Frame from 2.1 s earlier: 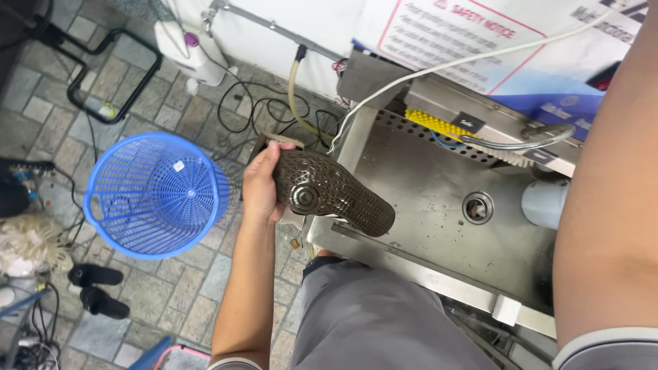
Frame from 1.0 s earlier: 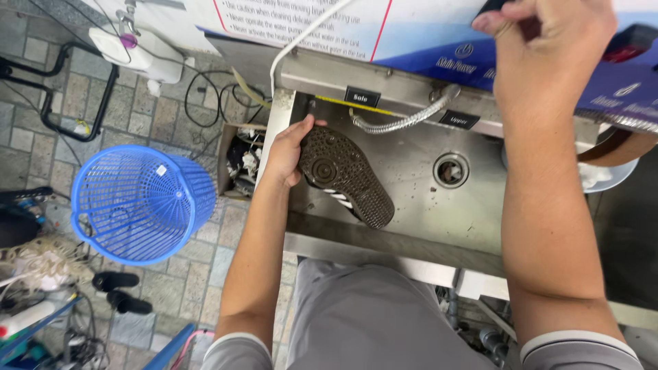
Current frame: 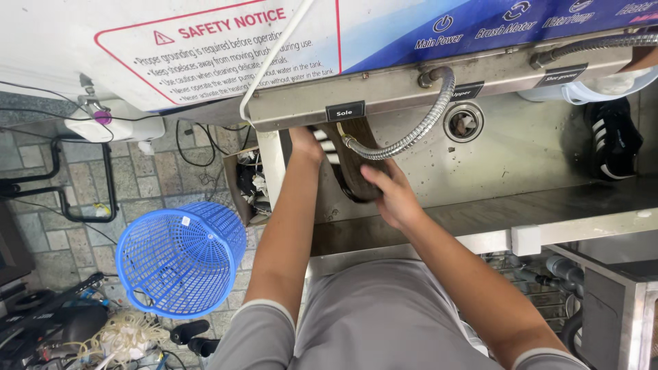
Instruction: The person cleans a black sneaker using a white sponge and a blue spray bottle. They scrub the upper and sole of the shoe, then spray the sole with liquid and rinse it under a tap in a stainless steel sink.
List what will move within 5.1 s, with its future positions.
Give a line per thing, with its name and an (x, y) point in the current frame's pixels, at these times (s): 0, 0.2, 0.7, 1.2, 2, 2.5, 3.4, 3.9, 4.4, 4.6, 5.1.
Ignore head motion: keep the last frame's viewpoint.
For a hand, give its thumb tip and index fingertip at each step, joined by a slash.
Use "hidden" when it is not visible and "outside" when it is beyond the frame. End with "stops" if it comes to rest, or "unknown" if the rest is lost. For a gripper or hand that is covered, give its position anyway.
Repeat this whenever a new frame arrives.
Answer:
black sneaker with white stripes: (353, 159) (353, 156) (361, 181) (365, 143) (371, 198) (373, 205) (321, 207) (305, 221) (308, 219) (310, 216) (271, 209)
white sponge: (525, 239) (525, 239) (525, 239) (525, 239) (525, 239) (525, 239) (525, 239) (525, 239) (525, 239) (525, 239) (460, 233)
left hand: (296, 109)/(314, 105) (303, 98)/(316, 92) (313, 127)/(332, 120) (315, 96)/(332, 91) (306, 163)/(332, 152) (303, 198)/(308, 173) (295, 205)/(315, 209) (277, 211)/(306, 214) (290, 227)/(307, 205) (303, 251)/(295, 195) (267, 247)/(246, 197)
right hand: (366, 170)/(365, 147) (354, 152)/(358, 125) (369, 214)/(376, 178) (346, 157)/(362, 128) (395, 254)/(411, 202) (425, 252)/(435, 204) (355, 241)/(355, 228) (408, 50)/(415, 46) (404, 34)/(411, 29) (432, 110)/(448, 110) (432, 256)/(454, 236)

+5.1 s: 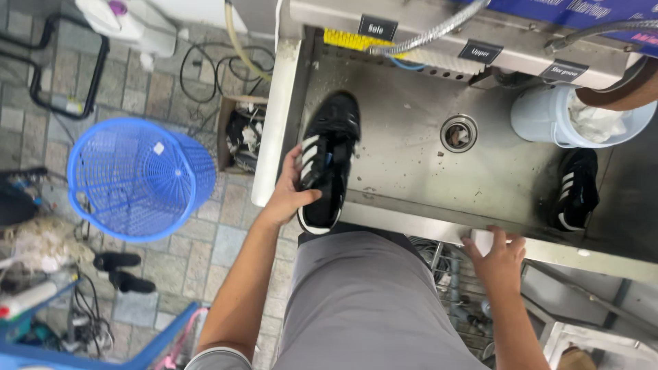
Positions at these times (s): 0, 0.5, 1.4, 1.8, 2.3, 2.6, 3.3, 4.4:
black sneaker with white stripes: (329, 161) (281, 143) (341, 158) (502, 270) outside outside outside outside
white sponge: (481, 242) (423, 192) (550, 309) outside outside outside hidden outside
left hand: (319, 195)/(306, 146) (259, 172)/(253, 142) (344, 205)/(340, 181) (454, 299)/(472, 285) (579, 360)/(599, 363) (573, 359)/(584, 369) outside outside/(498, 368)
right hand: (466, 245)/(491, 229) (424, 200)/(432, 174) (564, 288)/(535, 294) outside outside outside outside outside

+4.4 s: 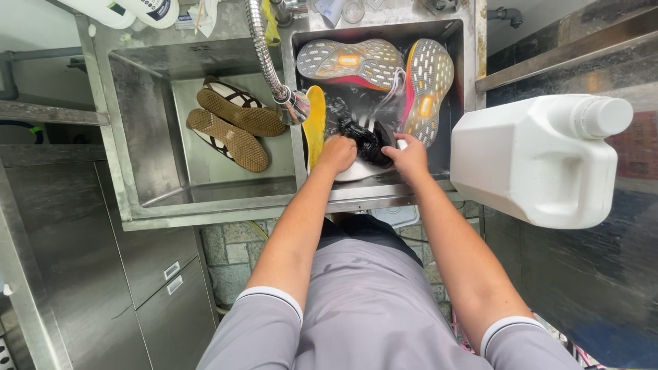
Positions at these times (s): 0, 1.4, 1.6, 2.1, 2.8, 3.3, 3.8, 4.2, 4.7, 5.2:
black sneaker with white stripes: (365, 139) (402, 122) (398, 126) (390, 124) (373, 118) (351, 121) (352, 124) (379, 102) (392, 107) (388, 108)
white sponge: (401, 145) hidden hidden hidden (412, 104) (383, 123) (385, 115) hidden hidden hidden
left hand: (353, 148)/(352, 151) (381, 141)/(384, 135) (384, 149)/(392, 131) (390, 152)/(396, 132) (374, 133)/(372, 127) (352, 128)/(349, 119) (360, 125)/(365, 127) (372, 145)/(378, 135) (365, 148)/(389, 112) (389, 152)/(410, 114)
right hand: (384, 148)/(393, 136) (432, 107)/(439, 84) (435, 100)/(428, 86) (429, 99)/(416, 81) (421, 82)/(409, 75) (377, 121)/(383, 119) (374, 115)/(365, 101) (412, 92)/(385, 76) (438, 82)/(381, 69) (435, 82)/(386, 78)

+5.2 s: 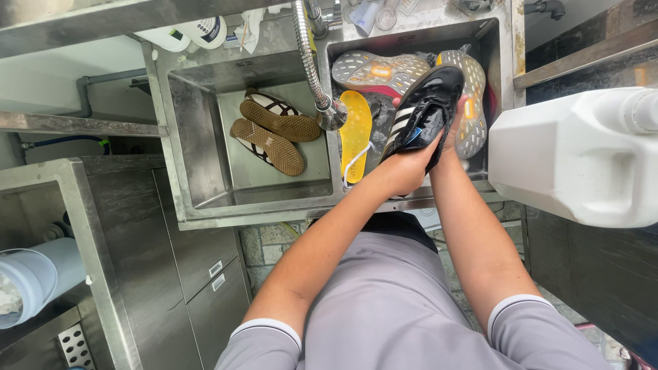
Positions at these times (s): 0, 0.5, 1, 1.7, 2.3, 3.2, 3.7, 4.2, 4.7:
black sneaker with white stripes: (422, 118) (411, 112) (407, 106) (407, 132) (384, 144) (375, 158) (318, 173) (157, 319) outside
white sponge: hidden (443, 90) (433, 83) (439, 115) (442, 135) (430, 137) (424, 138) (386, 141) (285, 196)
left hand: (420, 161)/(443, 124) (390, 158)/(397, 146) (415, 159)/(412, 144) (390, 157)/(383, 148) (383, 147)/(372, 149) (360, 148)/(364, 153) (318, 197)/(304, 193) (177, 338)/(166, 352) outside
right hand: (471, 94)/(421, 91) (416, 87)/(434, 62) (400, 83)/(437, 56) (431, 137)/(441, 124) (430, 138)/(442, 131) (424, 150)/(438, 149) (415, 141)/(424, 131) (378, 130)/(376, 130) (280, 194)/(277, 183)

